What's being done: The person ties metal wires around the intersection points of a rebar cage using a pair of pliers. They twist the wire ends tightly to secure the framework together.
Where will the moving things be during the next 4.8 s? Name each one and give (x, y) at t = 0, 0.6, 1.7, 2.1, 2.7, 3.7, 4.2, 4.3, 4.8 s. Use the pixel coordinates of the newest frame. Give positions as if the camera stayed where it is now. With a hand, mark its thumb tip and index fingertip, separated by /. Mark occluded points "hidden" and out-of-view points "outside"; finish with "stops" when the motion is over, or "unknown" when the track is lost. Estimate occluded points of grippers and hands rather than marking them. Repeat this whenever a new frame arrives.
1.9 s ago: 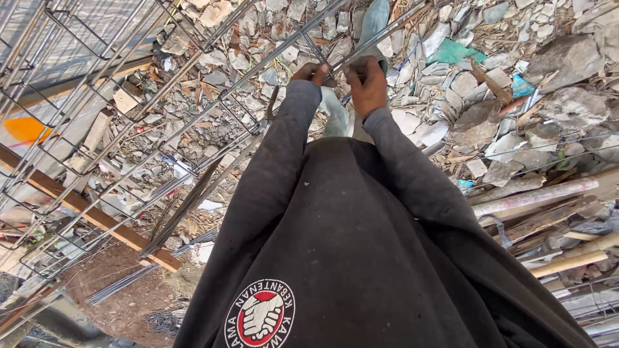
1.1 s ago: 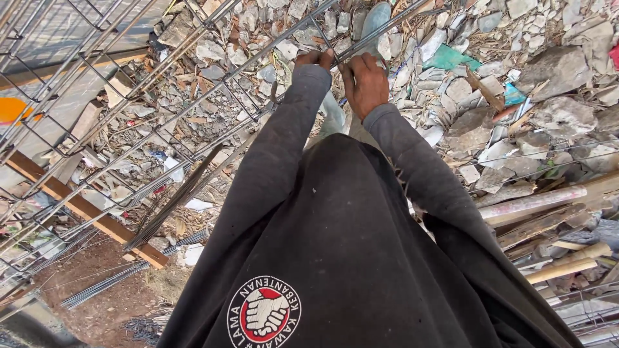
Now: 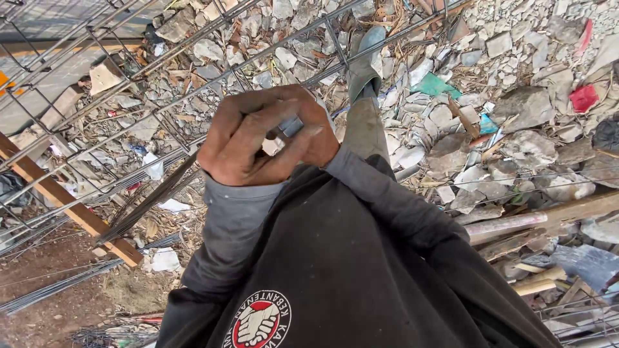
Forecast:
dark metal pliers: (287, 129) (383, 103) (371, 95) (377, 110) (382, 118) (404, 101) (406, 107) (417, 133) (437, 118)
left hand: (311, 131)/(283, 103) (343, 83)/(353, 83) (360, 90)/(359, 91) (365, 80)/(370, 90) (386, 76)/(388, 88) (411, 68)/(411, 88) (402, 86)/(406, 98) (411, 87)/(412, 97) (404, 104)/(413, 85)
right hand: (269, 138)/(268, 103) (385, 125)/(384, 95) (371, 106)/(372, 102) (370, 118)/(369, 127) (396, 120)/(386, 136) (407, 121)/(404, 124) (415, 126)/(406, 135) (429, 137)/(413, 148) (458, 91)/(453, 80)

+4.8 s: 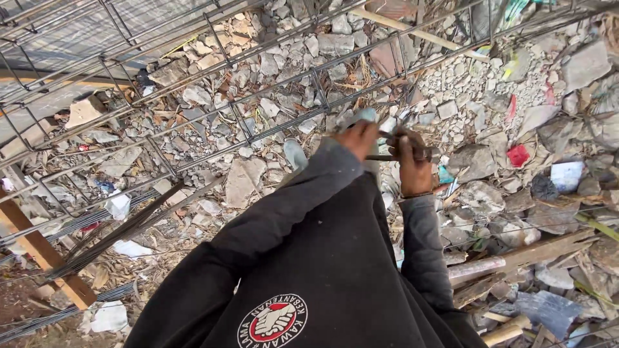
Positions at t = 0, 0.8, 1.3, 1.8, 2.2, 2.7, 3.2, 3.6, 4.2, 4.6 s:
dark metal pliers: (392, 147) (312, 11) outside stops
left hand: (366, 142)/(373, 128) (275, 118)/(280, 116) (261, 112)/(260, 112) (295, 94)/(293, 91) (304, 88)/(303, 85) (304, 95)/(304, 88) (296, 90)/(295, 93) (290, 83)/(288, 87) (300, 66)/(293, 68) (300, 71)/(295, 69)
right hand: (404, 140)/(401, 132) (320, 44)/(320, 27) (257, 95)/(251, 82) (287, 65)/(288, 63) (294, 54)/(294, 53) (295, 59)/(298, 61) (297, 86)/(291, 79) (293, 84)/(288, 70) (304, 58)/(292, 57) (289, 52)/(286, 43)

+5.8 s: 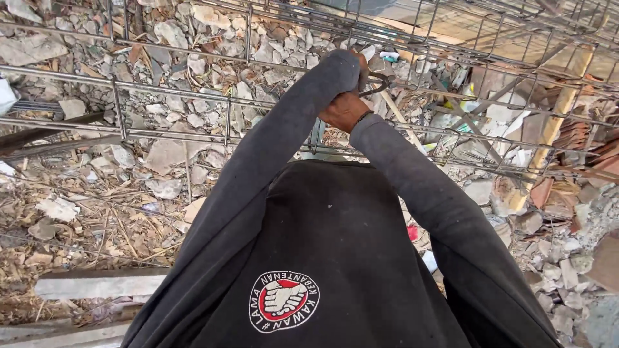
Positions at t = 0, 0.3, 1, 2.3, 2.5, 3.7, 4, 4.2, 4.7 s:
dark metal pliers: (375, 83) (375, 83) (373, 83) (294, 126) (310, 119) (326, 92) (329, 86) (328, 89) (314, 94)
long thin tie wire: (106, 246) (105, 207) (168, 216) (163, 213) (164, 212) (173, 217) (173, 209) (176, 209) (169, 213)
left hand: (352, 93)/(361, 89) (344, 54)/(340, 44) (311, 123)/(319, 119) (310, 116)/(307, 115) (327, 114)/(324, 113) (346, 81)/(362, 73) (345, 76)/(361, 71) (344, 77)/(362, 74) (328, 77)/(347, 79)
right hand: (326, 108)/(319, 102) (324, 109)/(326, 122) (383, 79)/(391, 73) (340, 137)/(317, 105) (351, 130)/(341, 105) (360, 104)/(362, 79) (362, 83)/(371, 73) (362, 83)/(374, 73) (358, 101)/(359, 64)

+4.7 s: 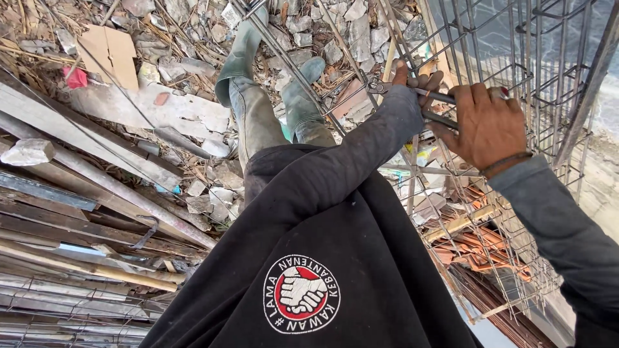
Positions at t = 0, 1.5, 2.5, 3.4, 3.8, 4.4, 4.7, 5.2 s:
dark metal pliers: (426, 102) (463, 230) (490, 115) hidden hidden hidden hidden hidden
long thin tie wire: (116, 87) (57, 137) (151, 88) hidden hidden hidden hidden hidden
left hand: (399, 61)/(416, 78) (466, 221)/(475, 209) (350, 116)/(347, 120) (375, 39)/(357, 11) (390, 52)/(373, 33) (383, 120)/(378, 123) (379, 113)/(371, 115) (376, 71)/(364, 65)
right hand: (433, 125)/(462, 89) (411, 182)/(406, 172) (496, 115)/(506, 109) (376, 174)/(367, 175) (370, 188)/(365, 181) (379, 172)/(369, 166) (358, 162)/(357, 156) (354, 106)/(351, 101)

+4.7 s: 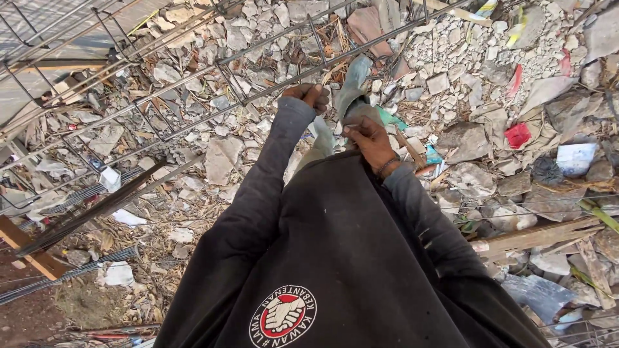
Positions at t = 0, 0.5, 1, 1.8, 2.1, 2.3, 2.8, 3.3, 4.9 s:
left hand: (320, 86)/(324, 91) (303, 65)/(299, 71) (314, 90)/(310, 89) (325, 82)/(322, 90) (327, 77)/(322, 85) (326, 79)/(322, 86) (329, 79)/(324, 88) (325, 93)/(324, 100) (312, 90)/(309, 94)
right hand: (347, 129)/(344, 126) (327, 93)/(325, 92) (320, 99)/(317, 99) (334, 93)/(334, 86) (333, 93)/(335, 87) (333, 93)/(335, 88) (334, 80)/(332, 79) (345, 96)/(349, 89) (335, 102)/(341, 109)

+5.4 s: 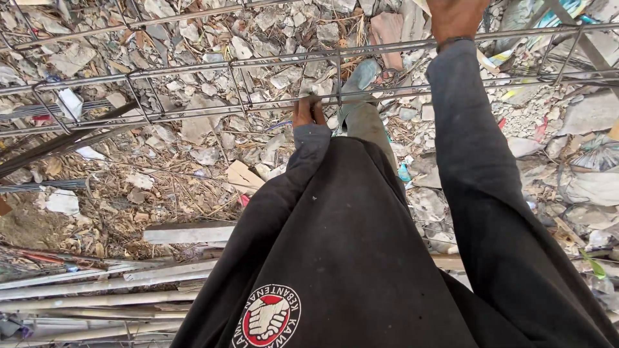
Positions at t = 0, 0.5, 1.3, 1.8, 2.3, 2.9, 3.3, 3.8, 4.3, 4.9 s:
dark metal pliers: hidden hidden (391, 112) (380, 103) (370, 103) (370, 106) (376, 120) (383, 115) (375, 103) (372, 94)
left hand: (320, 104)/(319, 99) (349, 105)/(348, 104) (361, 80)/(370, 85) (360, 97)/(364, 86) (363, 57)/(351, 68) (357, 66)/(346, 74) (379, 83)/(388, 98) (389, 87)/(392, 95) (390, 89)/(394, 95) (384, 91)/(389, 96)

